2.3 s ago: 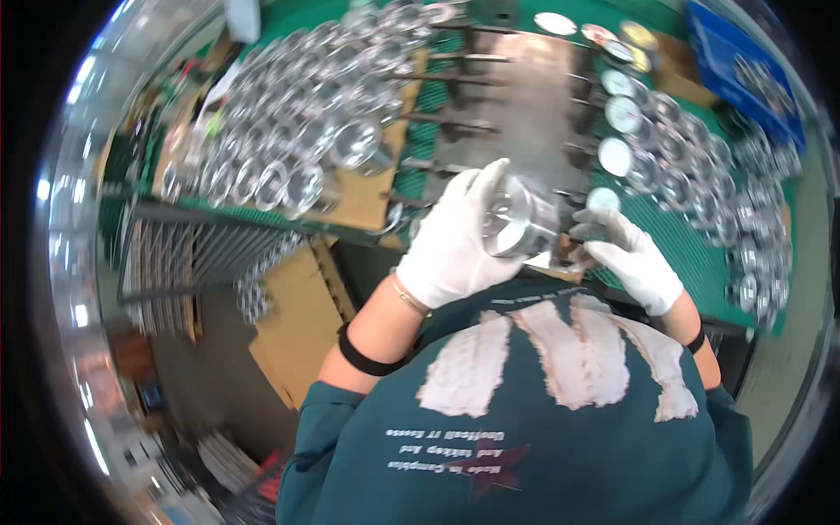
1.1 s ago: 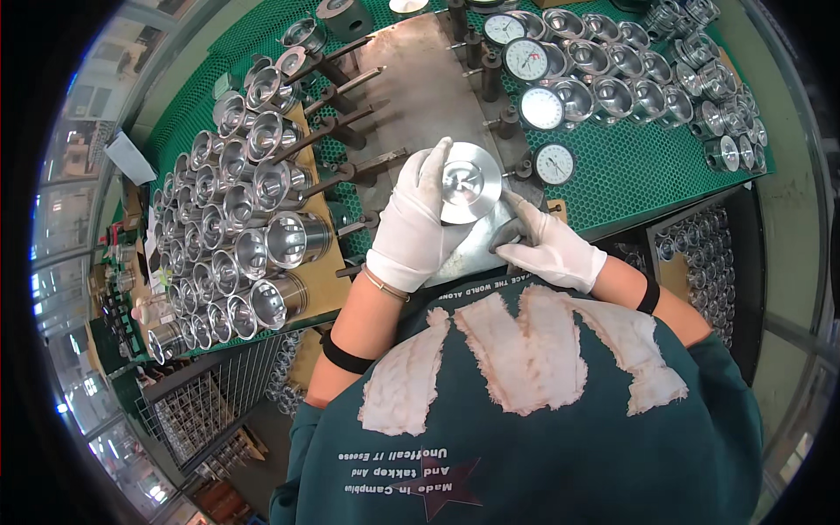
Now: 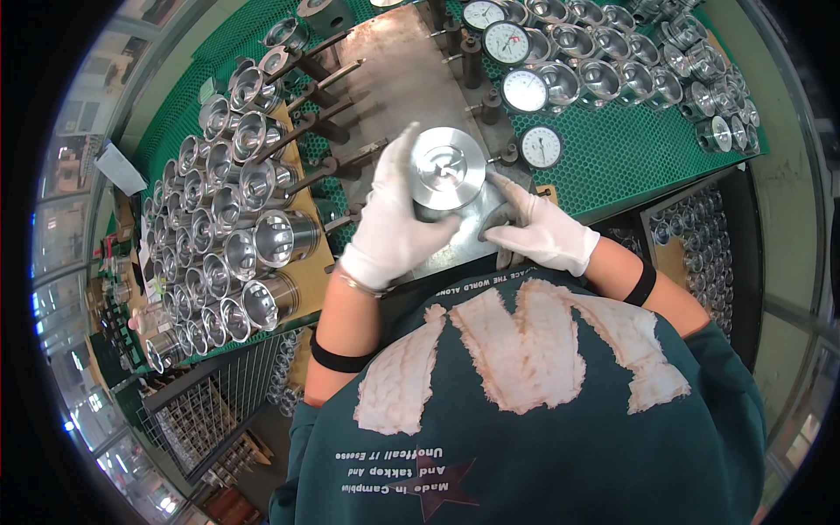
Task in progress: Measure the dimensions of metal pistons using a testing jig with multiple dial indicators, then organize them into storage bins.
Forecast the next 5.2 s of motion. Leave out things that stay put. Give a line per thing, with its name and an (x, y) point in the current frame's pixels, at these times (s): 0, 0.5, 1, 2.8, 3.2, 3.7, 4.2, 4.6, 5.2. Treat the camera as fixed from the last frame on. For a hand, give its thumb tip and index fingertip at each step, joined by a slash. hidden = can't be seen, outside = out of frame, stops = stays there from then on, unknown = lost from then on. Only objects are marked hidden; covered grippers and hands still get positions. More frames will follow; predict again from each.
silver metal piston: (446, 168) (448, 175) (448, 171) (673, 128) stops
silver metal piston: (270, 301) (270, 301) (270, 301) (276, 319) (388, 245) (448, 200) (450, 172) (450, 170) (479, 199)
left hand: (442, 206)/(407, 124) (464, 207)/(431, 132) (463, 200)/(431, 130) (267, 305)/(264, 313) (364, 294)/(355, 254) (454, 229)/(431, 157) (465, 207)/(427, 126) (468, 204)/(424, 123) (452, 214)/(438, 167)
right hand: (491, 237)/(488, 178) (493, 238)/(487, 181) (493, 239)/(486, 180) (684, 125)/(696, 126) (509, 240)/(468, 158) (474, 225)/(452, 151) (492, 237)/(487, 182) (490, 237)/(485, 176) (500, 234)/(482, 180)

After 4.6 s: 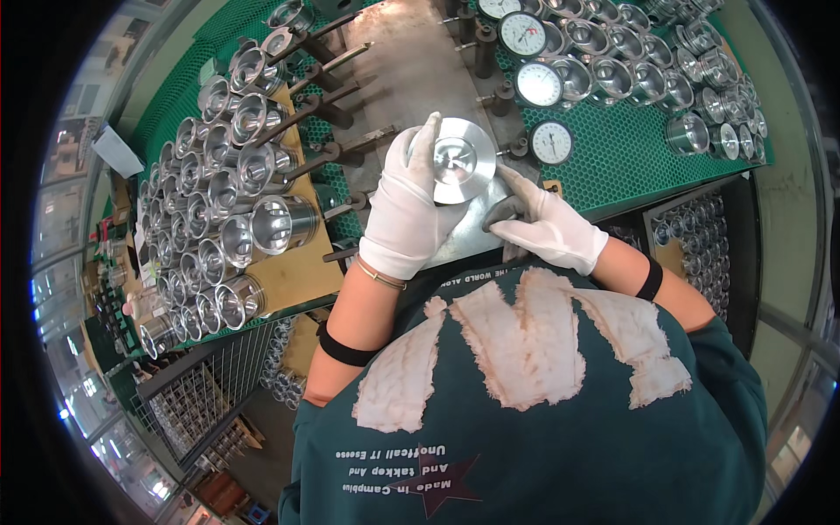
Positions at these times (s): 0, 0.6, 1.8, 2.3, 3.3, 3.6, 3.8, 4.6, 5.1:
silver metal piston: (458, 160) (484, 192) (663, 126) stops
silver metal piston: (283, 223) (283, 223) (432, 232) (457, 185) (458, 160) (458, 159) (461, 159) (626, 129) (628, 124)
silver metal piston: (239, 299) (239, 299) (239, 299) (239, 299) (239, 299) (239, 299) (239, 299) (238, 296) (334, 244)
left hand: (474, 196)/(434, 111) (459, 206)/(446, 156) (390, 296)/(371, 259) (462, 212)/(440, 139) (472, 195)/(437, 112) (472, 192)/(434, 111) (472, 194)/(436, 116) (250, 287)/(238, 299) (313, 283)/(290, 251)
right hand: (495, 231)/(492, 168) (508, 229)/(490, 172) (478, 277)/(446, 162) (495, 217)/(479, 136) (498, 231)/(494, 172) (496, 231)/(493, 169) (501, 233)/(496, 170) (636, 134)/(635, 134) (515, 209)/(486, 143)

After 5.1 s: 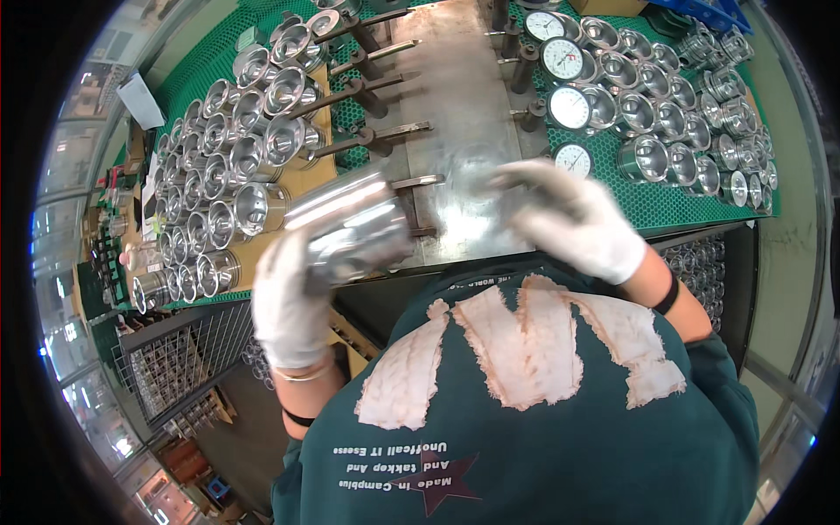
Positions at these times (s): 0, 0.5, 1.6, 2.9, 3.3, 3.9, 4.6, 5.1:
silver metal piston: (349, 228) (476, 196) (480, 168) (608, 182) (605, 158) (605, 158) (605, 158) hidden
bunch of four silver pistons: hidden hidden hidden hidden hidden hidden (626, 172) (715, 284)
left hand: (321, 264)/(305, 228) (472, 228)/(461, 155) (480, 203)/(470, 119) (424, 207)/(440, 191) (444, 249)/(449, 228) (470, 292)/(473, 274) (491, 340)/(489, 326) (633, 229)/(619, 195)
right hand: (528, 220)/(510, 154) (493, 227)/(479, 150) (508, 245)/(510, 185) (622, 181)/(617, 172) (622, 158)/(629, 115) (605, 152)/(594, 115) (626, 181)/(610, 155) (721, 301)/(714, 259)

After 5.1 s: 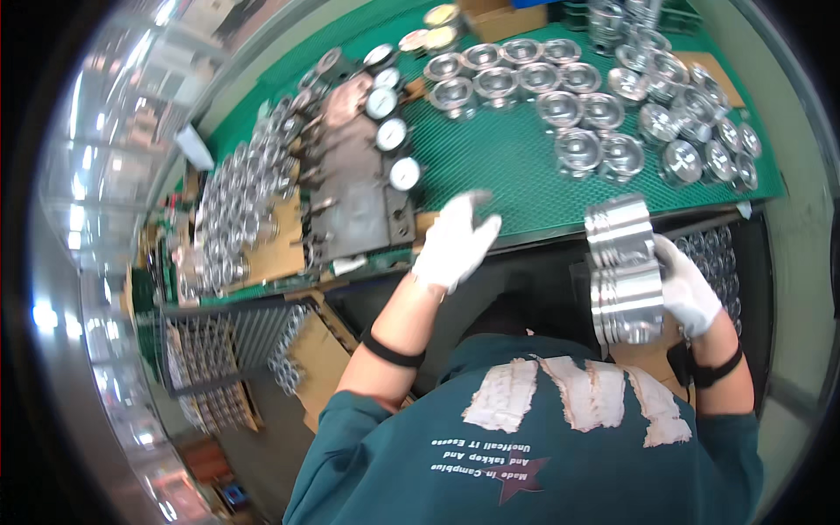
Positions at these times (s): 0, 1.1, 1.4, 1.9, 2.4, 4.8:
bunch of four silver pistons: (623, 269) (635, 416) (635, 436) (654, 424) (644, 406) (637, 410)
bunch of four silver pistons: (472, 77) (435, 90) (443, 90) (512, 258) (661, 337) (644, 315)
left hand: (492, 218)/(480, 191) (455, 94)/(448, 73) (463, 94)/(453, 76) (541, 232)/(527, 221) (656, 347)/(670, 340) (636, 393)/(642, 390)
right hand: (628, 288)/(627, 242) (637, 421)/(647, 417) (638, 440)/(646, 437) (647, 424)/(658, 416) (632, 407)/(647, 400) (637, 421)/(645, 417)

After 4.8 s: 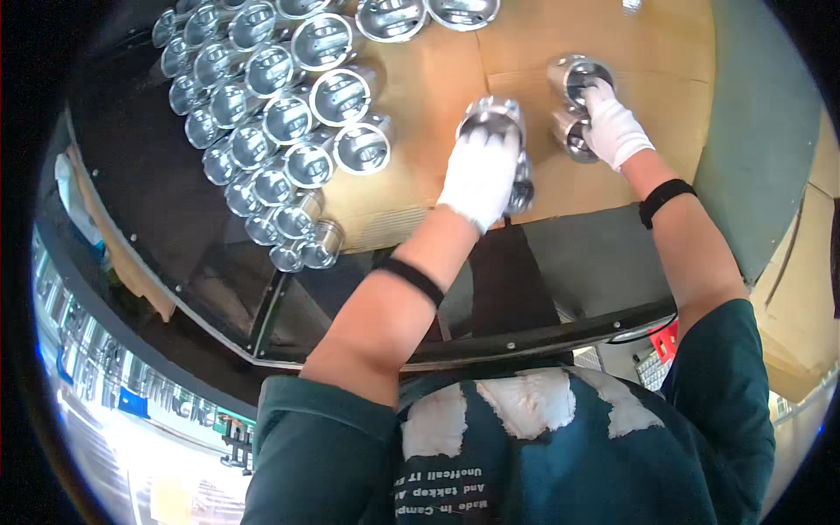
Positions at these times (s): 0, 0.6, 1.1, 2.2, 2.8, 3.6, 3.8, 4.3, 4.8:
bunch of four silver pistons: (551, 131) (380, 211) (372, 209) hidden hidden hidden hidden (344, 229) (344, 229)
bunch of four silver pistons: hidden hidden hidden (185, 401) (183, 415) (189, 427) (205, 477) (657, 213) (638, 112)
bunch of four silver pistons: hidden hidden hidden (164, 381) (163, 388) (165, 385) (171, 403) (255, 464) (491, 158)
left hand: (501, 152)/(502, 125) (355, 221)/(353, 203) (335, 232)/(323, 200) (158, 364)/(156, 360) (163, 376)/(157, 373) (163, 376)/(159, 372) (169, 397)/(159, 385) (259, 470)/(231, 444) (511, 185)/(487, 144)
right hand: (583, 122)/(581, 95) (409, 217)/(412, 203) (403, 212)/(402, 198) (205, 409)/(191, 394) (200, 420)/(195, 411) (211, 434)/(198, 419) (229, 484)/(200, 457) (640, 244)/(647, 172) (621, 133)/(622, 98)

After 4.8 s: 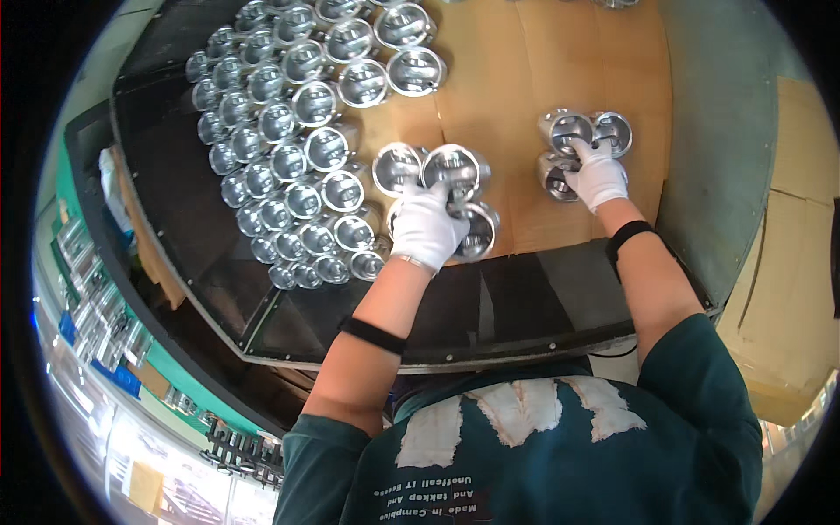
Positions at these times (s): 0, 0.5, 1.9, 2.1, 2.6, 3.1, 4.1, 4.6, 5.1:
bunch of four silver pistons: (584, 154) (581, 157) (581, 157) (581, 157) (577, 156) (517, 224) (425, 236) (429, 235) (411, 249)
bunch of four silver pistons: (434, 199) (446, 180) (408, 154) (401, 153) (374, 149) stops
left hand: (457, 223)/(440, 190) (434, 189)/(427, 152) (391, 205)/(397, 184) (395, 202)/(394, 180) (566, 161)/(571, 134) (471, 250)/(460, 220) (424, 268)/(425, 254) (424, 273)/(426, 258) (395, 266)/(394, 244)
right hand: (570, 175)/(571, 143) (492, 200)/(476, 169) (454, 167)/(458, 156) (448, 168)/(454, 153) (601, 167)/(602, 141) (569, 209)/(569, 192) (461, 244)/(456, 226) (475, 245)/(477, 237) (484, 245)/(493, 217)

